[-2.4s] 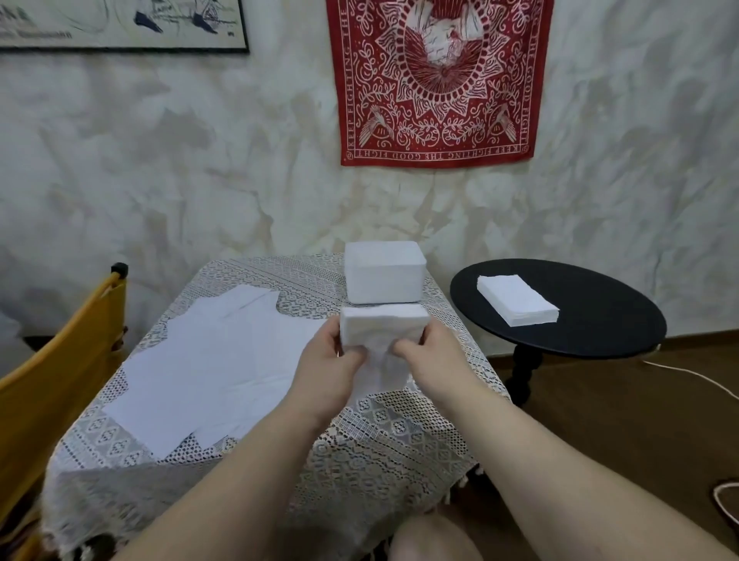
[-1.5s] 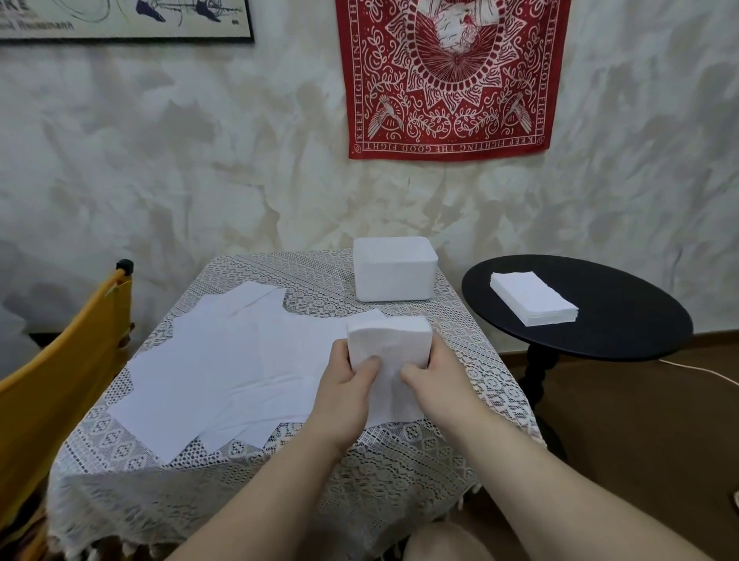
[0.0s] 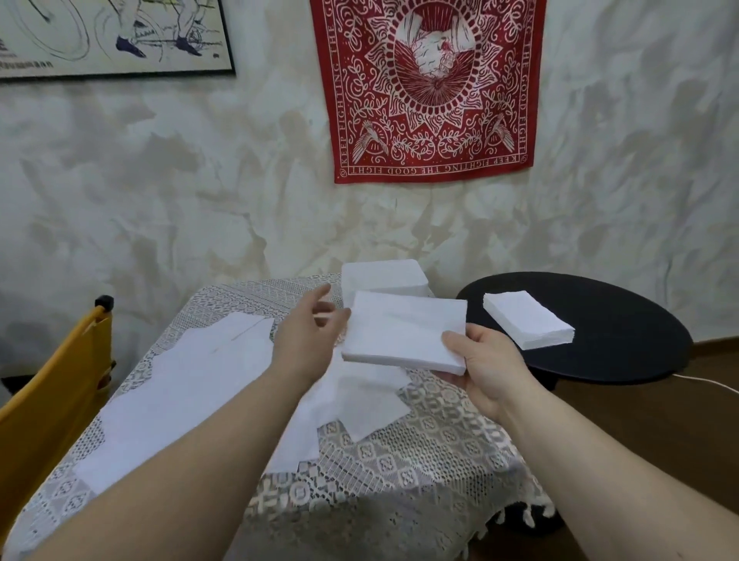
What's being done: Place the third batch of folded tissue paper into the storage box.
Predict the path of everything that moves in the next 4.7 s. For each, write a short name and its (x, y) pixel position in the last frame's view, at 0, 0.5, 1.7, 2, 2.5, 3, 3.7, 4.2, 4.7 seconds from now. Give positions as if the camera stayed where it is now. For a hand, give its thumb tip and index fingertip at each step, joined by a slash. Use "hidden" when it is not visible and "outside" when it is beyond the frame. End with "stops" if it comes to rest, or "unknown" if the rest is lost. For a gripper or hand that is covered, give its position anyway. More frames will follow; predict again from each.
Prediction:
stack of folded white tissues: (404, 331) (412, 289) (391, 293) (381, 298) (380, 301) (376, 303) (372, 306) (373, 303) (380, 287)
left hand: (345, 306)/(330, 283) (351, 285)/(350, 273) (346, 330)/(348, 327) (346, 332)/(347, 331) (344, 331)/(349, 323) (344, 335)/(347, 330) (347, 331)/(348, 331) (345, 333)/(348, 330) (342, 330)/(345, 317)
right hand: (440, 335)/(434, 328) (444, 287)/(439, 279) (419, 282)/(413, 279) (409, 291)/(402, 291) (407, 298)/(408, 256) (369, 320)/(369, 275) (360, 327)/(362, 278) (360, 316)/(363, 272) (372, 330)/(375, 314)

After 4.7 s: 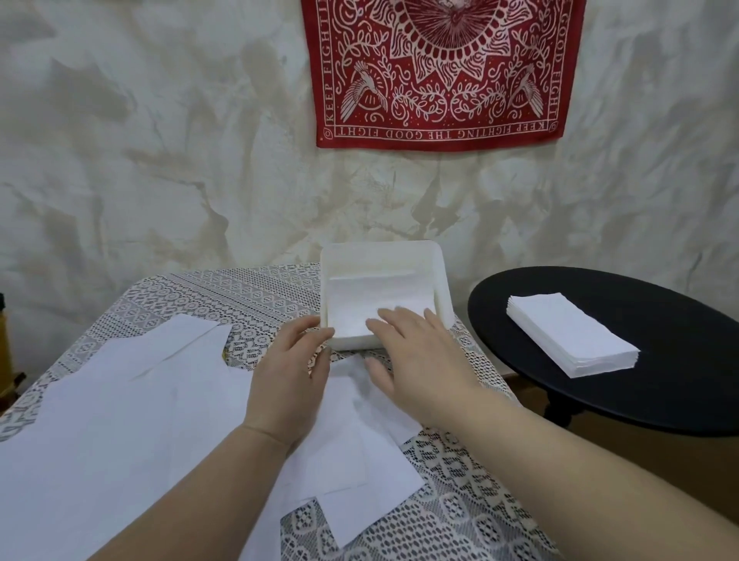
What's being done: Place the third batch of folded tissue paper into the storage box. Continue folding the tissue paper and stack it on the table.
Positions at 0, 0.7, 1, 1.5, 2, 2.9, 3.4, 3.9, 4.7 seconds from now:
white tissue sheet: (173, 341) (173, 341) (173, 341) (173, 341) (173, 341) (177, 337) (176, 332) (302, 432) (469, 553)
left hand: (323, 349)/(328, 331) (316, 352)/(323, 308) (320, 355)/(326, 316) (294, 462)/(290, 409) (170, 544)/(147, 477) (146, 360)/(129, 337) (109, 331)/(128, 325) (210, 422)/(229, 418) outside
right hand: (368, 355)/(370, 328) (365, 335)/(371, 288) (363, 354)/(367, 311) (333, 484)/(345, 397) (291, 539)/(312, 458) (172, 348)/(184, 326) (191, 348)/(195, 313) (338, 408)/(340, 417) outside

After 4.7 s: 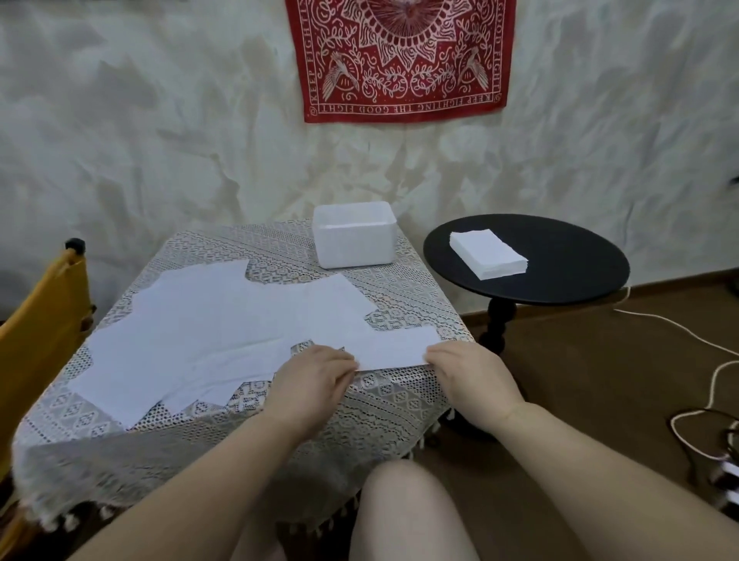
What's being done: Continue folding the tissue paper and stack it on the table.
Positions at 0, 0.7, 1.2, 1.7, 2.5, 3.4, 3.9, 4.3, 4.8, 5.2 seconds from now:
white tissue sheet: (335, 331) (339, 326) (339, 326) (297, 265) (354, 305) (395, 353) (394, 355) (395, 356) (393, 352) (384, 315)
left hand: (354, 379)/(357, 377) (334, 342)/(327, 333) (328, 343)/(317, 357) (280, 264)/(286, 262) (317, 290)/(323, 278) (361, 382)/(357, 363) (353, 382)/(351, 363) (354, 382)/(353, 365) (360, 382)/(359, 368) (339, 295)/(341, 290)
right hand: (443, 390)/(432, 376) (400, 338)/(406, 352) (400, 345)/(405, 358) (367, 338)/(375, 309) (391, 293)/(389, 293) (443, 369)/(438, 368) (439, 382)/(435, 377) (439, 384)/(441, 370) (438, 370)/(441, 370) (423, 292)/(421, 297)

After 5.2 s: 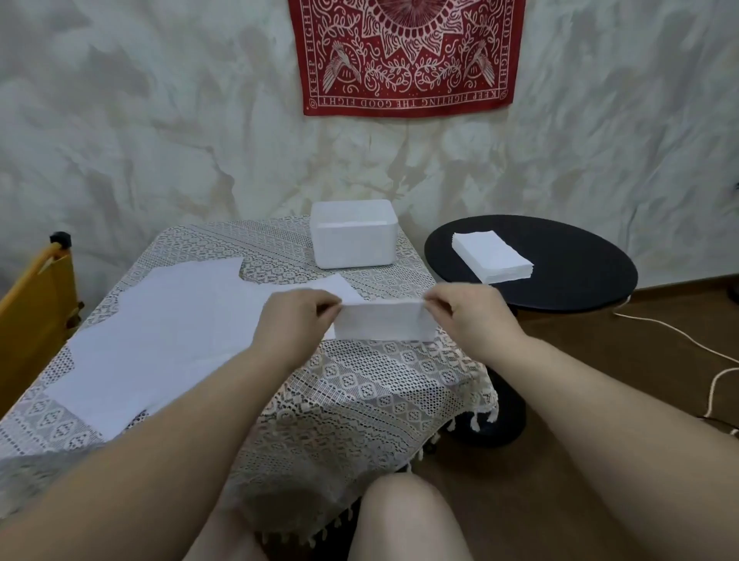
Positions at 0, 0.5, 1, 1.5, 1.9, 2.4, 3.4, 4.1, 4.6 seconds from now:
white tissue sheet: (385, 320) (386, 345) (384, 352) (391, 356) stops
white tissue sheet: (341, 289) (341, 289) (341, 289) (341, 289) (336, 294) (347, 263) (280, 288) (288, 350) (346, 322)
left hand: (337, 300)/(340, 294) (339, 369)/(338, 376) (314, 344)/(315, 328) (278, 339)/(271, 317) (276, 336)/(273, 315) (269, 332)/(266, 310) (227, 257)/(239, 282) (274, 277)/(274, 267) (297, 299)/(297, 303)
right hand: (426, 298)/(423, 302) (427, 359)/(429, 366) (397, 339)/(405, 345) (356, 306)/(365, 287) (342, 299)/(350, 274) (380, 235)/(367, 221) (369, 215)/(346, 228) (298, 311)/(302, 314) (402, 293)/(395, 297)

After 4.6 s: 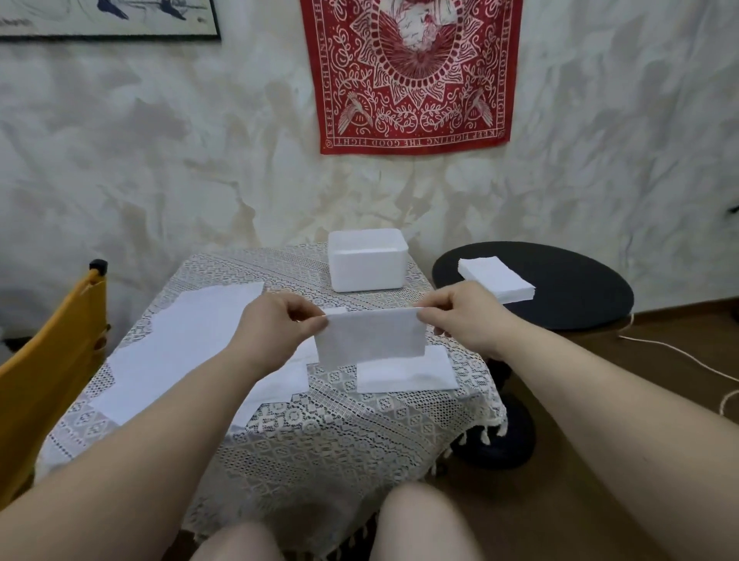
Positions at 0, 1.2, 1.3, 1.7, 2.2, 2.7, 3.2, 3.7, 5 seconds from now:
white tissue sheet: (371, 337) (406, 368) (406, 368) (406, 368) (406, 367) (405, 367) (414, 370) stops
white tissue sheet: (328, 333) (328, 333) (328, 333) (328, 333) (328, 333) (328, 333) (328, 333) (317, 334) (341, 326)
left hand: (325, 318)/(324, 321) (367, 391)/(364, 379) (371, 391)/(365, 371) (372, 389)/(365, 371) (371, 388)/(365, 376) (372, 384)/(367, 383) (280, 364)/(272, 340) (280, 364)/(277, 341) (301, 314)/(294, 299)
right hand: (417, 312)/(412, 316) (450, 392)/(453, 392) (447, 393)/(453, 386) (444, 390)/(449, 379) (444, 386)/(447, 379) (440, 379)/(447, 384) (339, 346)/(353, 308) (330, 348)/(326, 321) (359, 273)/(352, 239)

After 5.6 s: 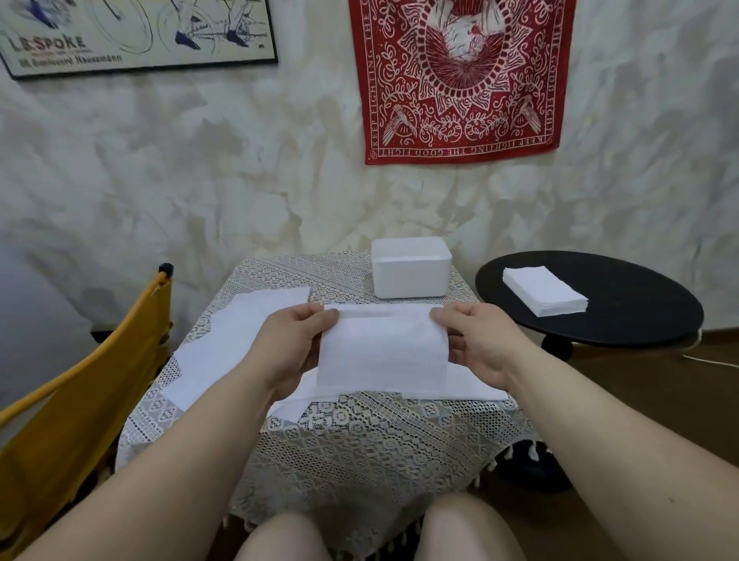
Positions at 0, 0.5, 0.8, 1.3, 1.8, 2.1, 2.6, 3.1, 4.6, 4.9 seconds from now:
white tissue sheet: (382, 349) (389, 359) (390, 365) (439, 298) (449, 374) stops
left hand: (337, 314)/(336, 320) (330, 330)/(344, 339) (346, 338)/(349, 323) (395, 320)/(397, 318) (409, 390)/(413, 392) (414, 395)/(411, 384) (415, 395)/(409, 383) (402, 381)/(400, 376) (262, 359)/(261, 352) (256, 360)/(242, 341)
right hand: (427, 315)/(431, 319) (439, 328)/(433, 332) (434, 339)/(429, 324) (489, 312)/(480, 307) (498, 394)/(490, 389) (491, 391)/(489, 377) (489, 391)/(494, 384) (473, 378)/(477, 378) (334, 373)/(331, 353) (334, 374)/(332, 354)

